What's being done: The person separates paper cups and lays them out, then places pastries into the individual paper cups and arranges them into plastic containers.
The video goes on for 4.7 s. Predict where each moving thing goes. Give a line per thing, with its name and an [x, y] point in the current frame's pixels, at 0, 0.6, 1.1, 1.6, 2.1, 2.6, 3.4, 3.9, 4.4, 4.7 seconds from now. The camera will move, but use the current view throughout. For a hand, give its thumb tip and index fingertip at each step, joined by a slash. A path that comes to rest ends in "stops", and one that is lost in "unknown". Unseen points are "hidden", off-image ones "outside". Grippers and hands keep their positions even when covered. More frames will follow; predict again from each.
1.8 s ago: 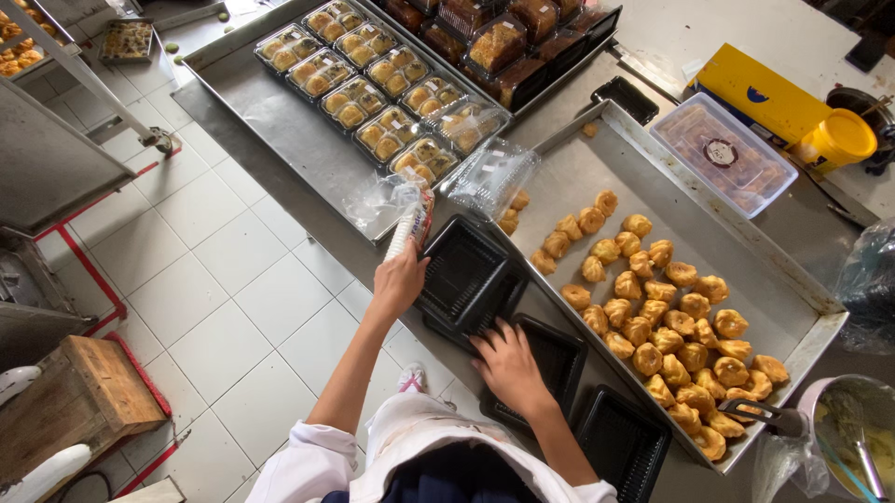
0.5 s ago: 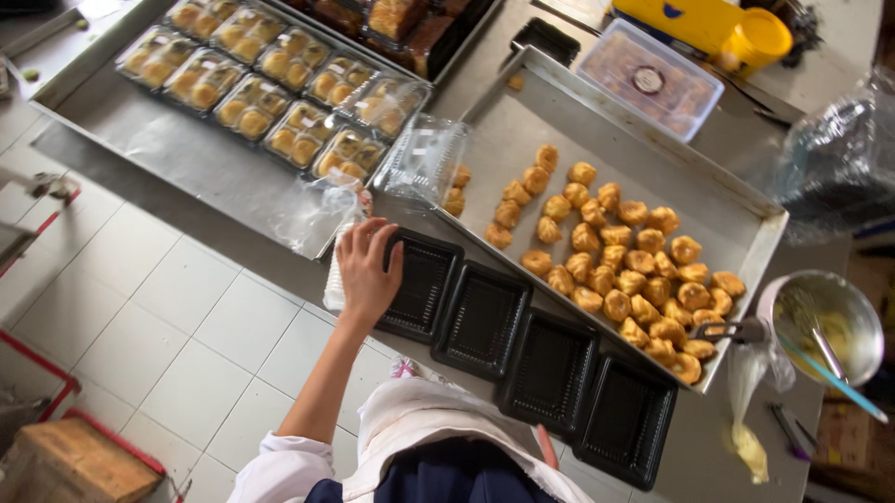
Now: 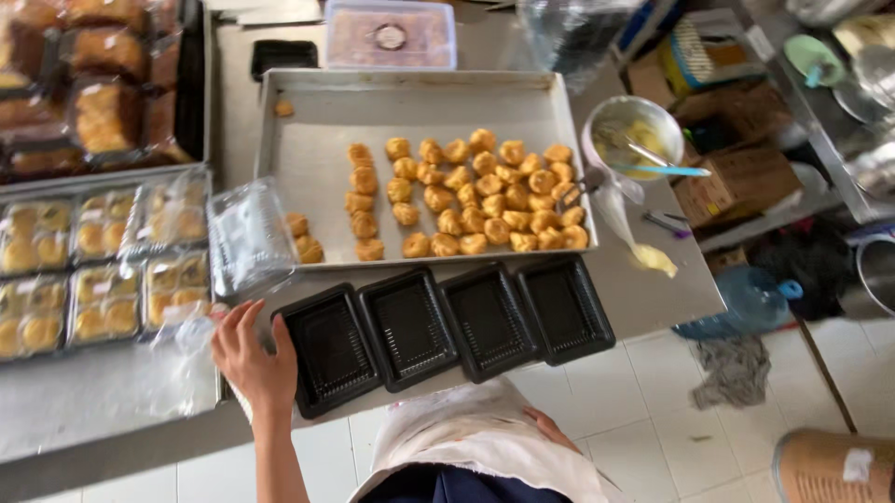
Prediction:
plastic sleeve of paper cups: [224, 349] [243, 356] [248, 358] [221, 439] outside [102, 410] [111, 420] [134, 409] [153, 380] [127, 394]
left hand: [277, 318]/[259, 303] [264, 361]/[219, 367] [285, 369]/[240, 387] [245, 464]/[203, 479] outside outside outside [200, 358]/[162, 325] [189, 381]/[138, 350] [135, 387]/[130, 348]
right hand: [509, 403]/[501, 399] [514, 384]/[503, 385] [515, 337]/[485, 338] [228, 326]/[234, 322] [60, 433]/[76, 429] [37, 397]/[22, 380] [117, 321]/[154, 333] [178, 348]/[168, 330] [214, 348]/[201, 340] [194, 360]/[158, 340]

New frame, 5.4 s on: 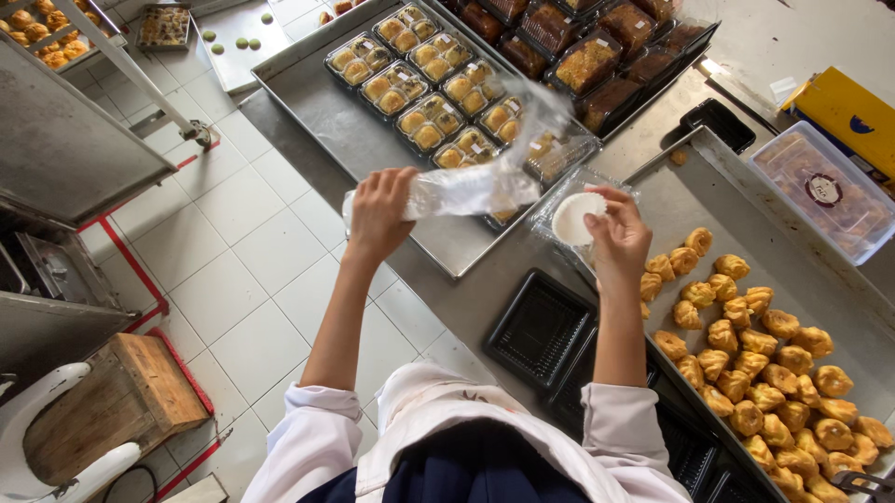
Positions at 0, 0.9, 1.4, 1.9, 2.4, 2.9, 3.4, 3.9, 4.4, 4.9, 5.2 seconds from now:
plastic sleeve of paper cups: [434, 194] [457, 216] [469, 224] [474, 222] [426, 215] [415, 204] stops
small stack of white paper cups: [576, 218] [518, 255] [507, 266] [507, 266] [507, 266] [501, 269] [497, 272] [522, 261] [556, 294] [612, 307] [596, 305]
small stack of white paper cups: hidden hidden hidden hidden [574, 267] [489, 271] [477, 316] [486, 305] stops
white paper cup: hidden hidden hidden hidden hidden hidden hidden hidden hidden [536, 315] [544, 298]
left hand: [415, 213]/[416, 171] [440, 220]/[463, 195] [451, 228]/[476, 196] [464, 232]/[472, 195] [411, 208]/[444, 192] [504, 288]/[503, 255] [468, 305]/[470, 287] [485, 294]/[481, 285] [558, 302]/[553, 274] [529, 312]/[545, 302] [562, 310]/[560, 284]
right hand: [583, 218]/[587, 205] [505, 241]/[494, 228] [496, 221]/[507, 206] [574, 209]/[549, 198] [585, 252]/[598, 249] [516, 268]/[526, 246] [508, 264]/[503, 230] [539, 248]/[542, 211] [562, 287]/[575, 279] [617, 302]/[629, 292] [607, 300]/[613, 295]

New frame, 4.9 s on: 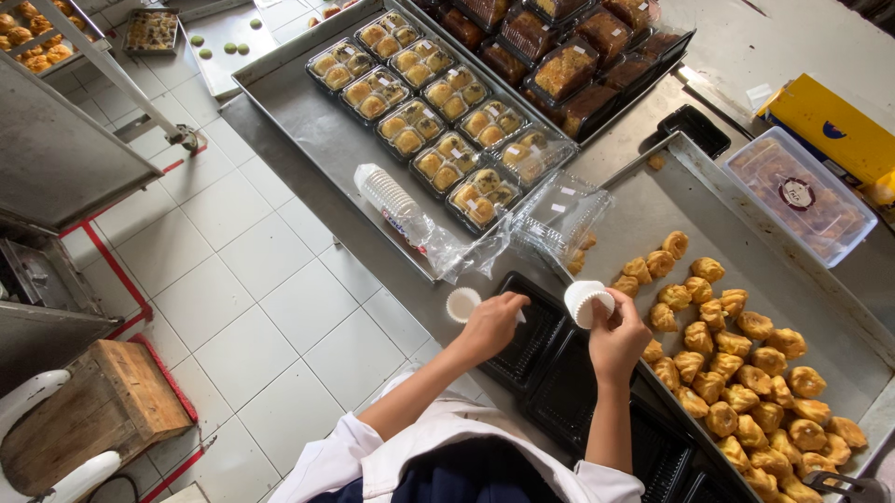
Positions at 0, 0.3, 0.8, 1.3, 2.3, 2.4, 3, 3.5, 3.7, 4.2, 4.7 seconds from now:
small stack of white paper cups: [589, 303] [573, 301] [588, 312] [574, 314] [558, 310] [559, 306] [565, 297] [575, 299] [563, 279] [484, 277] [488, 278]
white paper cup: [517, 313] [524, 295] [524, 295] [524, 295] [524, 295] [524, 295] [524, 295] [524, 295] [524, 295] [514, 303] [506, 309]
white paper cup: hidden hidden [518, 274] [511, 338] stops
left hand: [510, 310]/[526, 300] [540, 307]/[538, 281] [509, 270]/[507, 254] [536, 301]/[538, 278] [495, 274]/[493, 266] [485, 285]/[496, 276] [524, 299]/[517, 286] [474, 261]/[473, 255] [471, 261]/[471, 248] [476, 271]/[474, 256] [480, 273]/[480, 260]
right hand: [595, 298]/[606, 288] [585, 296]/[591, 291] [597, 307]/[612, 291] [582, 308]/[591, 298] [566, 300]/[574, 300] [567, 296]/[573, 297] [573, 288]/[576, 288] [584, 296]/[591, 286] [570, 276]/[585, 258] [528, 287]/[544, 285] [511, 286]/[524, 285]

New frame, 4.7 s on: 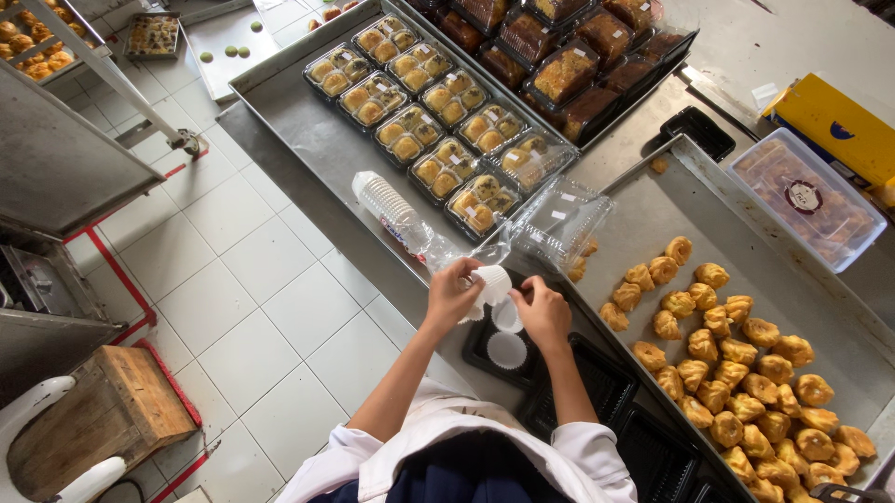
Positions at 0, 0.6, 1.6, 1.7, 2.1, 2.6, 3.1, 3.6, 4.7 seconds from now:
small stack of white paper cups: [489, 285] [488, 285] [484, 276] [486, 278] [520, 290] [552, 315] [577, 316] [579, 324] [556, 311]
white paper cup: [508, 316] [532, 310] stops
left hand: [481, 280]/[481, 266] [478, 280]/[479, 266] [468, 273]/[471, 254] [469, 275]/[471, 259] [494, 290]/[493, 277] [494, 295]/[493, 276] [500, 278]/[499, 271] [485, 266]/[501, 265] [506, 274]/[504, 259]
right hand: [512, 292]/[526, 291] [499, 305]/[503, 299] [573, 314]/[568, 285] [573, 306]/[573, 277] [540, 296]/[544, 275] [558, 304]/[567, 290] [577, 311]/[593, 292] [562, 317]/[583, 296] [559, 298]/[568, 284]

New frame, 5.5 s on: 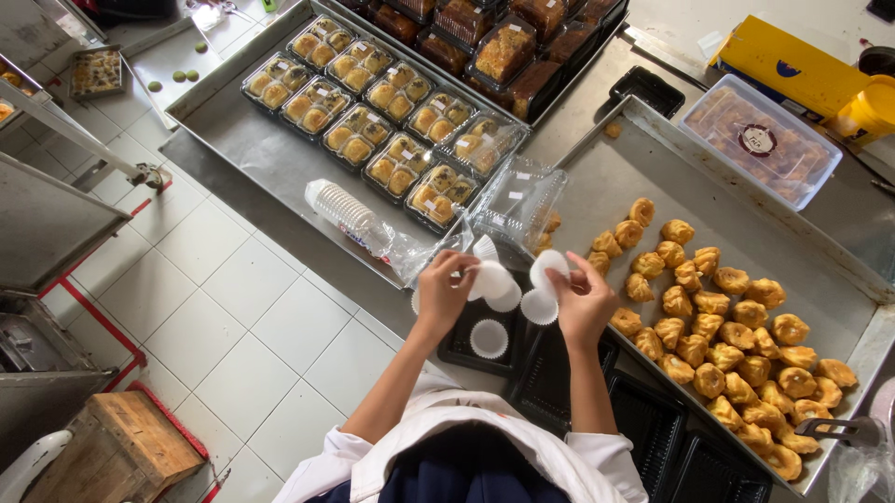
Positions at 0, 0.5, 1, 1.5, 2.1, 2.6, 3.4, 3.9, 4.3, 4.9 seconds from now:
small stack of white paper cups: [550, 271] [486, 270] [532, 279] [558, 271] [501, 273] [537, 270] [482, 264] stops
small stack of white paper cups: [420, 302] [420, 302] [420, 302] [420, 302] [420, 302] [420, 302] [419, 312] [473, 314] [485, 324] [437, 300]
left hand: [481, 271]/[480, 260] [467, 256]/[461, 245] [478, 245]/[461, 223] [487, 269]/[485, 252] [483, 262]/[481, 243] [472, 237]/[468, 224] [445, 316]/[445, 310] [472, 301]/[476, 292] [478, 297]/[463, 268] [448, 282]/[445, 266]
right hand: [552, 268]/[567, 258] [514, 268]/[526, 238] [543, 267]/[554, 254] [565, 261]/[575, 253] [523, 273]/[534, 242] [546, 267]/[553, 256] [495, 284]/[504, 257] [505, 303]/[497, 282] [506, 305]/[514, 285] [537, 275]/[559, 242]

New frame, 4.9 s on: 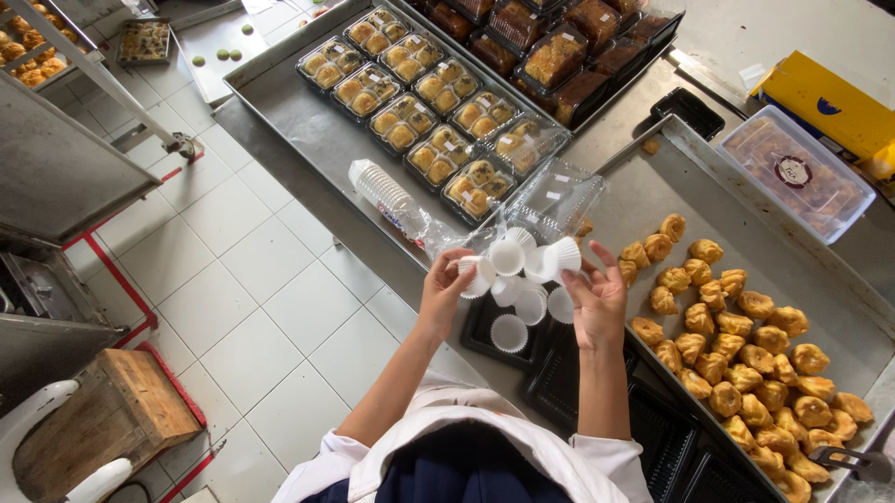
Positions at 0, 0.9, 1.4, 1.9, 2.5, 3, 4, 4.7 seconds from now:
small stack of white paper cups: [475, 275] [501, 283] [503, 280] [495, 267] [497, 240] [487, 228] [512, 265] [482, 258]
left hand: [473, 270]/[471, 255] [498, 287]/[488, 262] [499, 290]/[484, 262] [495, 264]/[486, 262] [475, 232]/[476, 233] [455, 218]/[456, 219] [489, 271]/[498, 276] [463, 265]/[458, 279]
right hand: [562, 273]/[586, 245] [527, 264]/[559, 238] [508, 294]/[512, 264] [496, 285]/[506, 264] [543, 269]/[518, 289] [494, 299]/[495, 291] [501, 285]/[504, 271] [530, 268]/[547, 252]

